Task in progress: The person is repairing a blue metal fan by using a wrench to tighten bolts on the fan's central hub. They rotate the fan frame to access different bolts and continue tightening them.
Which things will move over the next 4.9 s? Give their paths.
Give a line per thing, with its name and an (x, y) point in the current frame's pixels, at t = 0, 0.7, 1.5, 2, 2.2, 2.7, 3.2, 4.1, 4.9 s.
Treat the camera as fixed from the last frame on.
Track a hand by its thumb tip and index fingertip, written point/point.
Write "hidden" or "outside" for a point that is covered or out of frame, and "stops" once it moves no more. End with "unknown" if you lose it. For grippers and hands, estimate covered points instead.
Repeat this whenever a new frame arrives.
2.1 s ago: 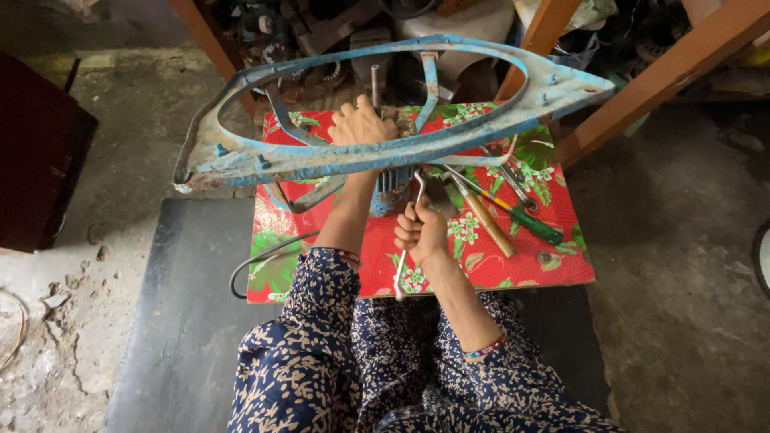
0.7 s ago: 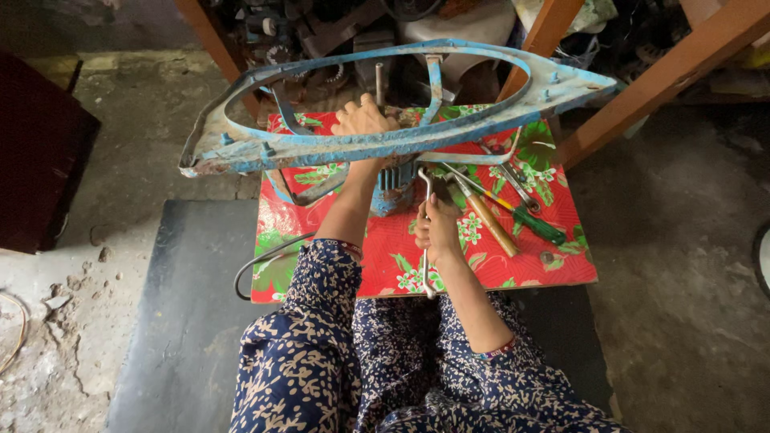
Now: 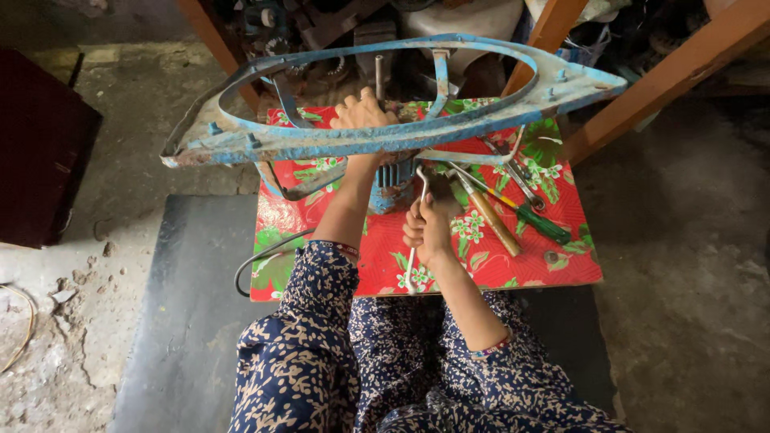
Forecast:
silver offset ring wrench: (416, 230) (401, 220) (425, 227) (423, 224) (419, 226) (384, 209) (421, 230) (422, 225) (397, 225)
right hand: (428, 193)/(419, 215) (427, 176)/(413, 192) (429, 191)/(426, 203) (425, 191)/(424, 207) (422, 191)/(420, 209) (403, 180)/(400, 189) (438, 191)/(427, 200) (425, 189)/(424, 209) (411, 193)/(411, 205)

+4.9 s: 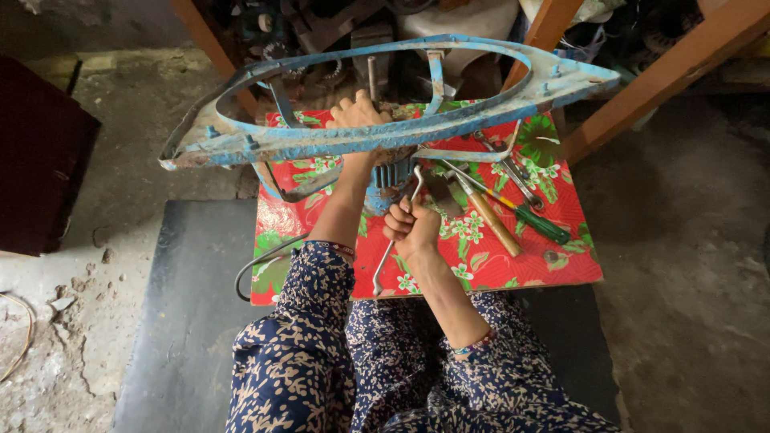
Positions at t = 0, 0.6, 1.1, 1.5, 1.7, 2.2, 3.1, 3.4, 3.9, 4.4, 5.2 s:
silver offset ring wrench: (398, 230) (409, 238) (420, 235) (415, 231) (415, 231) (404, 233) (437, 241) (417, 236) (424, 234) (415, 233) (385, 234)
right hand: (413, 197)/(412, 210) (430, 199)/(424, 210) (424, 195)/(421, 212) (421, 193)/(419, 213) (421, 193)/(422, 215) (422, 190)/(418, 214) (440, 198)/(434, 203) (421, 199)/(419, 207) (421, 197)/(422, 208) (417, 195)/(417, 209) (405, 198)/(404, 205)

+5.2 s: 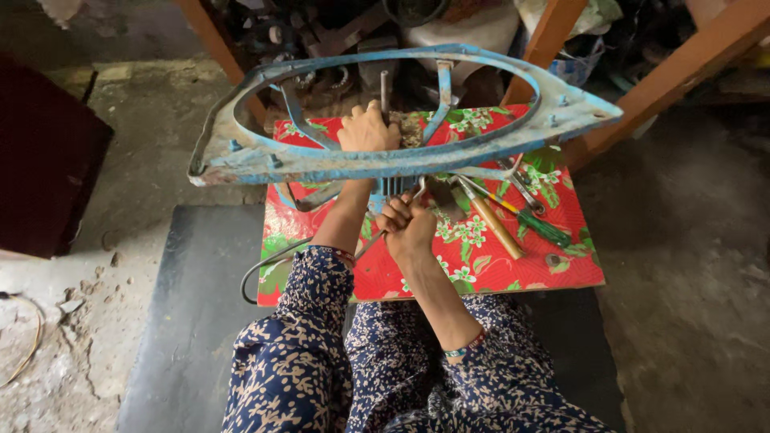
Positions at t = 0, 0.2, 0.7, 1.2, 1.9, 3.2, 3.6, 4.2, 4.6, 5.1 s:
blue metal fan frame with motor: (396, 136) (399, 136) (402, 130) (400, 136) (391, 158) (389, 160) (384, 157) (387, 147) (377, 156) (380, 157)
silver offset ring wrench: (390, 225) (398, 242) (512, 207) hidden hidden (488, 162) stops
left hand: (392, 125)/(373, 108) (395, 121)/(373, 108) (405, 115)/(367, 114) (401, 121)/(368, 120) (406, 146)/(385, 133) (378, 158)/(357, 145) (316, 140)/(323, 140) (307, 104)/(346, 117) (312, 99)/(347, 117) (324, 105)/(344, 122)
right hand: (408, 192)/(408, 198) (429, 202)/(418, 212) (518, 162)/(513, 164) (509, 127)/(517, 112) (532, 168)/(546, 155) (513, 144)/(506, 139) (529, 117)/(527, 113) (520, 130)/(528, 121) (483, 205)/(508, 167) (519, 211)/(492, 179)

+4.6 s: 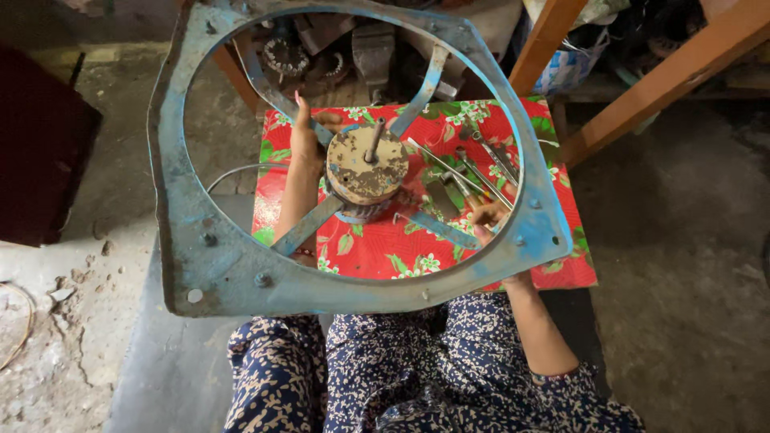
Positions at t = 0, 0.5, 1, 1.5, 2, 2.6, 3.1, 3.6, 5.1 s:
blue metal fan frame with motor: (366, 165) (368, 167) (361, 158) (369, 153) (381, 126) (386, 129) (390, 130) (380, 128) (371, 119)
left hand: (299, 98)/(336, 119) (310, 106)/(333, 124) (303, 172)/(317, 155) (319, 163)/(324, 149) (338, 135)/(351, 131) (398, 202)/(380, 183) (426, 148)/(359, 85) (412, 152)/(355, 89) (391, 143)/(367, 90)
right hand: (475, 224)/(504, 186) (512, 236)/(486, 199) (438, 182)/(430, 135) (407, 175)/(401, 137) (409, 138)/(417, 96) (422, 148)/(421, 108) (415, 161)/(417, 108) (480, 196)/(442, 212) (471, 168)/(432, 171)

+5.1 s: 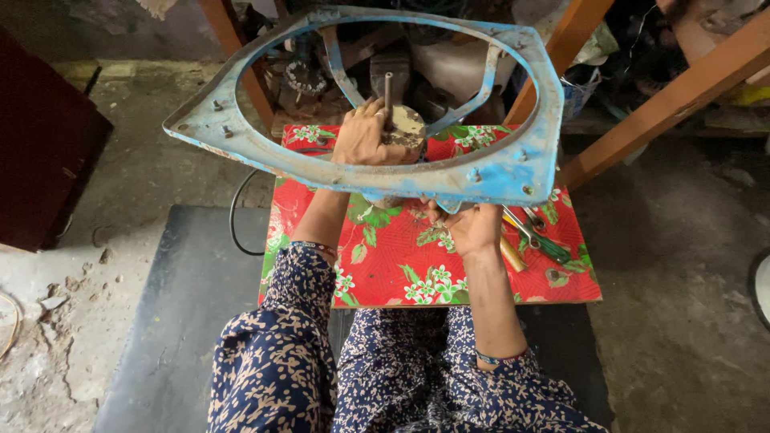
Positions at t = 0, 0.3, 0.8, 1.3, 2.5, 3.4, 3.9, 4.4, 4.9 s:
blue metal fan frame with motor: (390, 130) (384, 118) (378, 114) (393, 109) (385, 102) (383, 111) (382, 106) stops
small rusty bolt: hidden hidden hidden hidden hidden hidden hidden (526, 195) (528, 174)
left hand: (406, 153)/(386, 106) (393, 132)/(367, 97) (397, 141)/(393, 111) (422, 129)/(405, 100) (408, 161)/(398, 94) (401, 155)/(392, 100) (401, 151)/(387, 97) stops
right hand: (483, 175)/(446, 177) (505, 161)/(441, 161) (431, 168)/(428, 167) (446, 157)/(441, 154) (433, 142)/(430, 140) (477, 219)/(480, 212) (547, 197)/(548, 180) (523, 198)/(523, 190) (521, 176)/(524, 167)

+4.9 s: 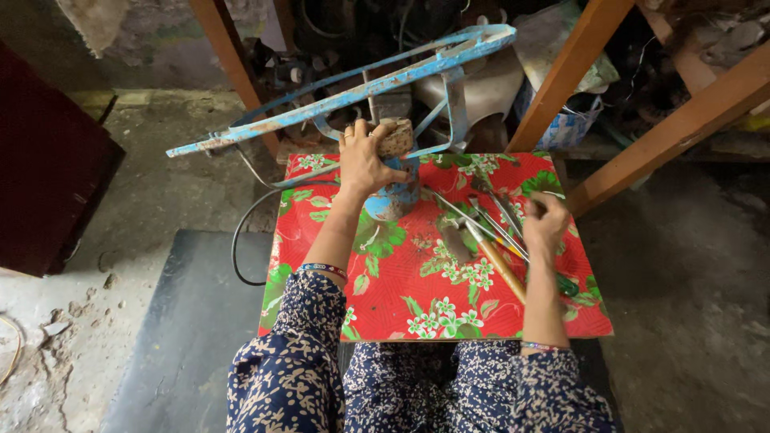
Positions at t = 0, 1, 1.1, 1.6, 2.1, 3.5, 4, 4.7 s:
small rusty bolt: (533, 201) (409, 166) (409, 166) (408, 166) (405, 164) (406, 159) stops
right hand: (525, 203)/(528, 194) (413, 164)/(414, 158) (412, 164)/(414, 159) (409, 161)/(415, 163) (408, 161)/(422, 165) (407, 158)/(412, 154) (412, 161)/(413, 158) (412, 159)/(415, 150)

